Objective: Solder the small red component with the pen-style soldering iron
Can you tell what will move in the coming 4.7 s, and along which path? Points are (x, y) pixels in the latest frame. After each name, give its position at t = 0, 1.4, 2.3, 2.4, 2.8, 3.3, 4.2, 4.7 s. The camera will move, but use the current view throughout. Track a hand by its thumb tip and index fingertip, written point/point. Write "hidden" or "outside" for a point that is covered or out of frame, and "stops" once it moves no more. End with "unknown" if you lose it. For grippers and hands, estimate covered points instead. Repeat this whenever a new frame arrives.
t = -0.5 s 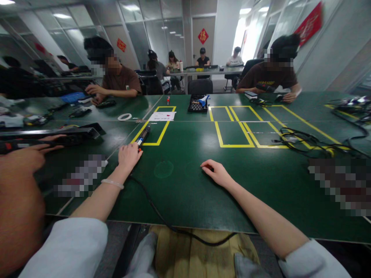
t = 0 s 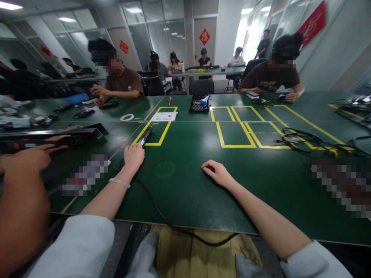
black corded pen-style soldering iron: (144, 140) (143, 141) (143, 141) (143, 141) (143, 140) (143, 143) (197, 153) (203, 155)
left hand: (143, 149)/(140, 147) (202, 168)/(206, 167) (202, 171)/(200, 167) (199, 168)/(199, 164) (147, 152)/(139, 140) (144, 156)/(141, 145) (196, 170)/(196, 156) (199, 173)/(200, 158)

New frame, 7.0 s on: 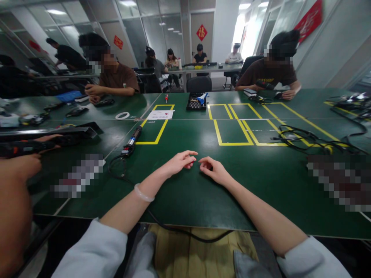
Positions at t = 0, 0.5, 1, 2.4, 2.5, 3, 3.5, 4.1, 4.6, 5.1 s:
black corded pen-style soldering iron: (132, 141) (132, 141) (132, 141) (132, 141) (132, 141) (132, 141) (133, 142) (150, 144) (184, 149) (195, 154)
left hand: (196, 159)/(199, 155) (200, 165)/(198, 168) (201, 170)/(198, 168) (184, 153)/(187, 152) (175, 150)/(177, 148) (137, 150)/(132, 142) (137, 153)/(131, 147) (156, 155)/(151, 148) (188, 165)/(184, 153) (197, 172)/(196, 156)

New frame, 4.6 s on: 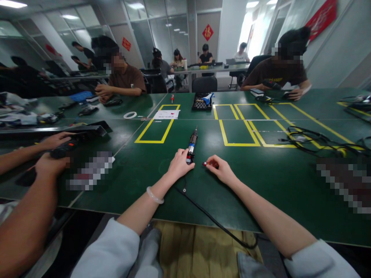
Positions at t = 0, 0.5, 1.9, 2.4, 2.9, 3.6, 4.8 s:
black corded pen-style soldering iron: (191, 148) (202, 153) (195, 148) (161, 140) (147, 137) stops
left hand: (193, 164)/(190, 152) (202, 171)/(201, 156) (195, 163)/(191, 149) (164, 149)/(158, 141) (147, 147)/(141, 142) (208, 165)/(208, 160) (203, 165)/(202, 161)

